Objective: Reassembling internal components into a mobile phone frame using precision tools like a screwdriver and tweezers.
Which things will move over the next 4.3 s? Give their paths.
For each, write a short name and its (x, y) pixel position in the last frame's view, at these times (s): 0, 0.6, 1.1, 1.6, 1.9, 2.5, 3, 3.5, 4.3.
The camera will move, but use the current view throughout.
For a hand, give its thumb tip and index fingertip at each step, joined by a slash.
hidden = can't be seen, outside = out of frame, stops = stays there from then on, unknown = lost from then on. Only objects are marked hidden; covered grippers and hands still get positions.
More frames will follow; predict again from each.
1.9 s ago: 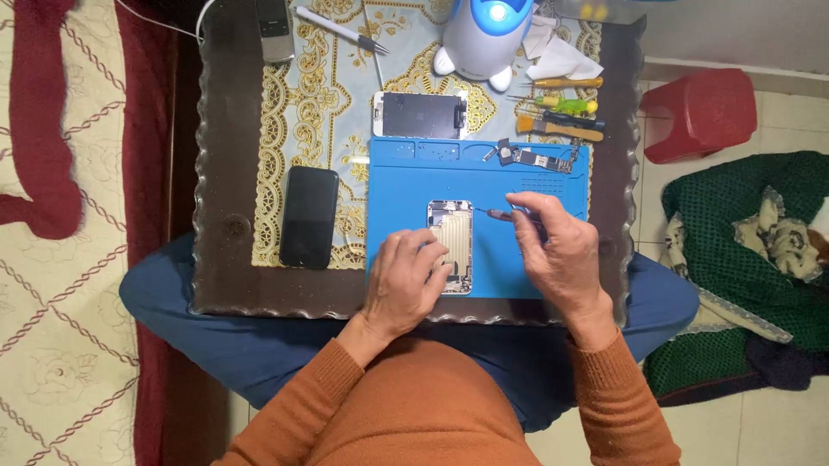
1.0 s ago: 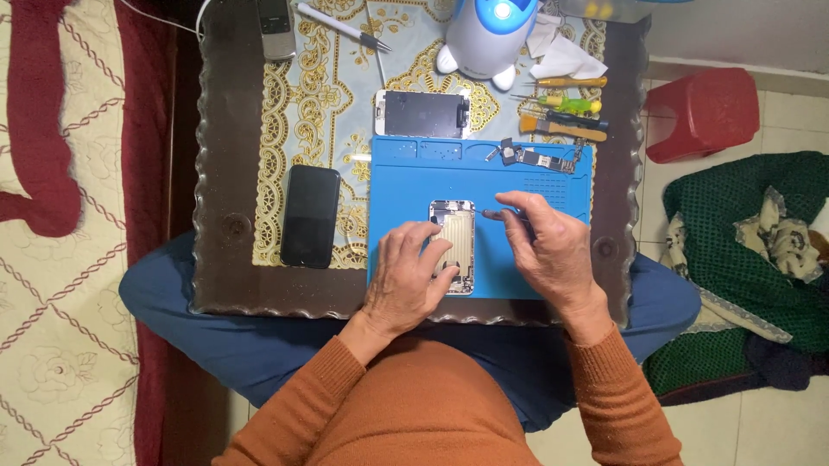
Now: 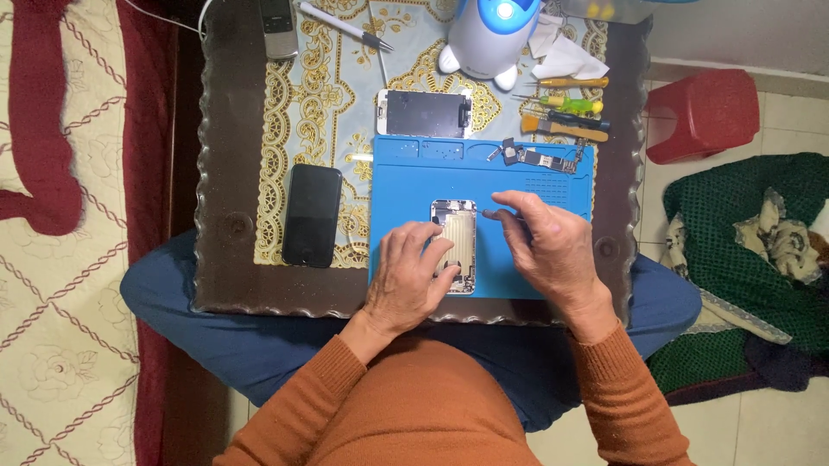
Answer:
left hand: (459, 266)/(452, 243) (459, 266)/(451, 242) (459, 265)/(452, 243) (443, 227)/(441, 222) (440, 203)/(452, 207) (445, 205)/(450, 214) (437, 204)/(449, 213) stops
right hand: (504, 213)/(497, 198) (500, 215)/(494, 198) (502, 214)/(494, 198) (521, 227)/(514, 207) (519, 229)/(511, 219) (507, 233)/(503, 226) stops

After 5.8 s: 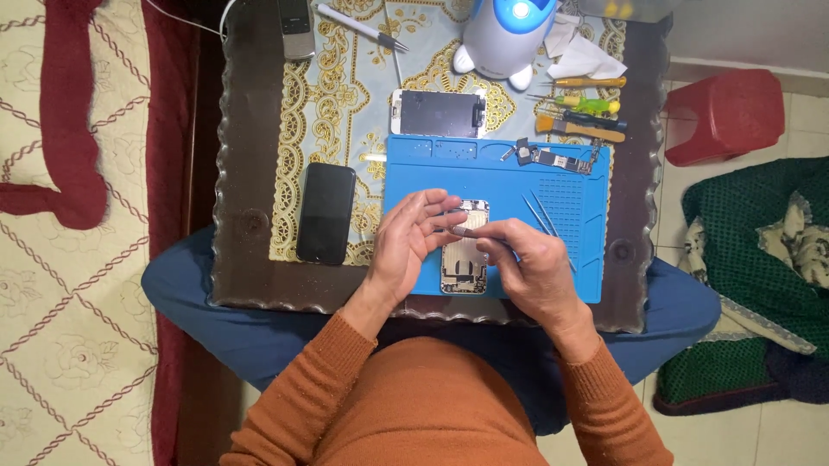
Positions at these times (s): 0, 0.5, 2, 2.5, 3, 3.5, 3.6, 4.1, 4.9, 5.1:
slim metal precision screwdriver: (479, 234) (480, 234) (495, 230) (494, 229) (495, 230) (496, 230) (496, 230) (519, 223) (513, 217) (510, 222)
left hand: (415, 195)/(441, 192) (418, 194)/(445, 193) (439, 210)/(448, 217) (438, 210)/(447, 218) (439, 211)/(449, 219) (440, 210)/(451, 219) (437, 210)/(451, 218) (448, 253)/(451, 247) (454, 282)/(452, 270) (449, 250)/(447, 245)
right hand: (479, 240)/(474, 234) (485, 239)/(478, 233) (504, 233)/(498, 229) (501, 235)/(496, 228) (505, 232)/(498, 228) (508, 231)/(501, 229) (507, 231)/(501, 231) (527, 222)/(522, 221) (514, 215)/(513, 222) (519, 221)/(512, 224)

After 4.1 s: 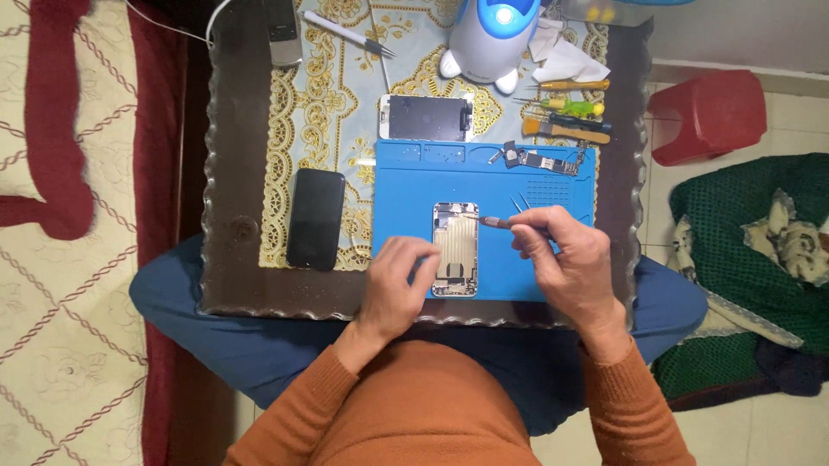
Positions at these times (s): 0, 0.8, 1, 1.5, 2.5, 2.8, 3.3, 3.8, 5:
slim metal precision screwdriver: (506, 225) (501, 219) (498, 225) (491, 230) (484, 232) (482, 234) (483, 234) (485, 234) (504, 227)
left hand: (439, 257)/(442, 251) (446, 286)/(442, 274) (439, 254)/(438, 249) (435, 216)/(447, 220) (436, 218)/(443, 226) (432, 216)/(442, 228) (433, 215)/(443, 229) (436, 217)/(444, 231) (437, 246)/(438, 248)
right hand: (515, 224)/(510, 223) (502, 218)/(501, 224) (506, 224)/(501, 227) (500, 234)/(495, 231) (497, 233)/(492, 234) (495, 236)/(489, 235) (495, 236)/(490, 234) (497, 235)/(492, 234) (512, 226)/(508, 227)

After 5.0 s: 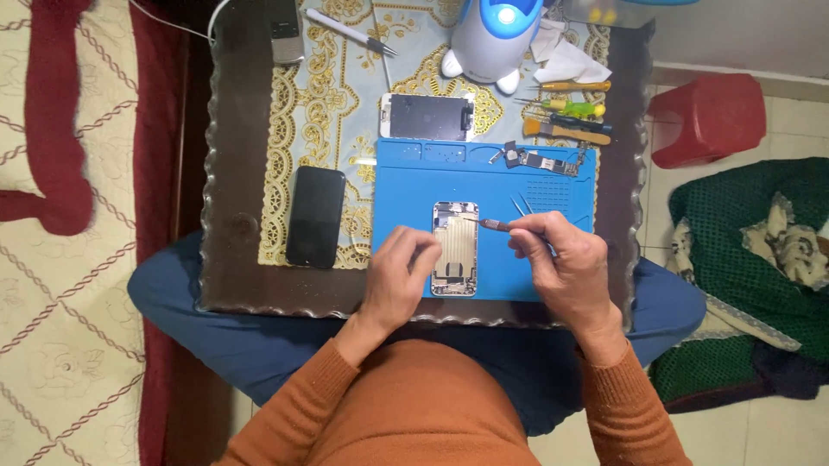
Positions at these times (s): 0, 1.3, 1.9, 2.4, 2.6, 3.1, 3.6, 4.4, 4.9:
left hand: (439, 246)/(439, 248) (447, 270)/(447, 263) (448, 268)/(448, 263) (444, 215)/(454, 218) (447, 213)/(457, 220) (444, 215)/(455, 223) stops

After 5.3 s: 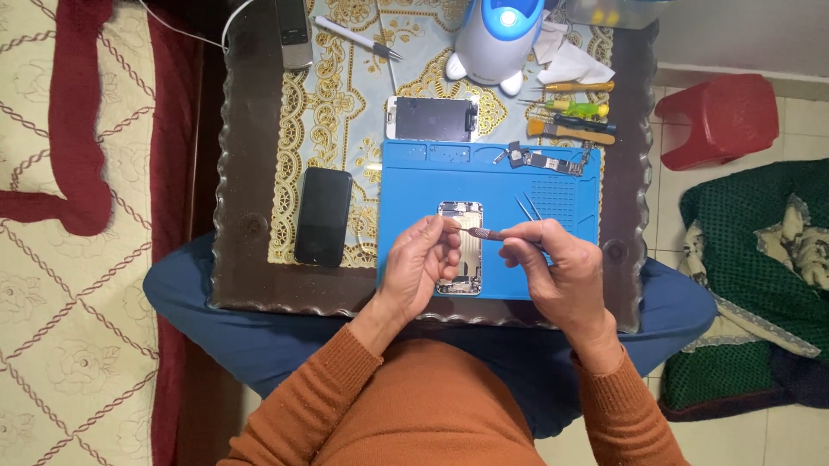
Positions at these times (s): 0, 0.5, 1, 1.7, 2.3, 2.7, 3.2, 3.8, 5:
slim metal precision screwdriver: (496, 236) (515, 220) (508, 218) (506, 217) (505, 217) (499, 217) (490, 210) (486, 205) (490, 198)
left hand: (437, 213)/(455, 224) (450, 283)/(447, 269) (453, 288)/(442, 273) (452, 289)/(443, 274) (452, 289)/(443, 274) (452, 290)/(444, 274) (450, 289)/(441, 274) stops
right hand: (507, 237)/(500, 237) (516, 220)/(514, 224) (509, 215)/(510, 222) (507, 216)/(507, 220) (505, 215)/(506, 222) (498, 217)/(503, 217) (494, 213)/(501, 208) (492, 203)/(503, 198) (489, 192)/(505, 189)

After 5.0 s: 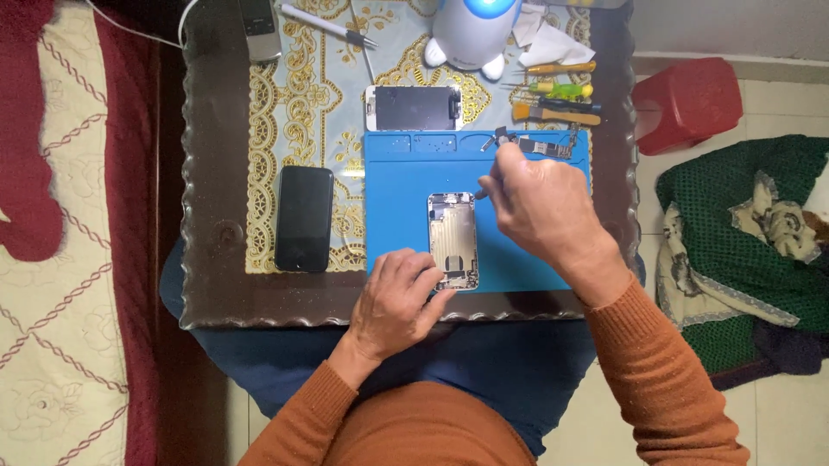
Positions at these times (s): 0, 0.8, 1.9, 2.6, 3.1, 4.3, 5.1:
slim metal precision screwdriver: (490, 189) (510, 194) (495, 194) (497, 193) (493, 194) (489, 194) (497, 192)
left hand: (454, 289)/(440, 276) (453, 280)/(445, 270) (426, 170)/(429, 167) (416, 166)/(424, 163) (415, 165)/(423, 162) (424, 168)/(429, 166) (422, 159)/(424, 161)
right hand: (489, 183)/(505, 179) (521, 203)/(517, 194) (506, 198)/(499, 195) (508, 197)/(500, 193) (504, 198)/(497, 196) (501, 199)/(493, 196) (512, 195)/(504, 192)

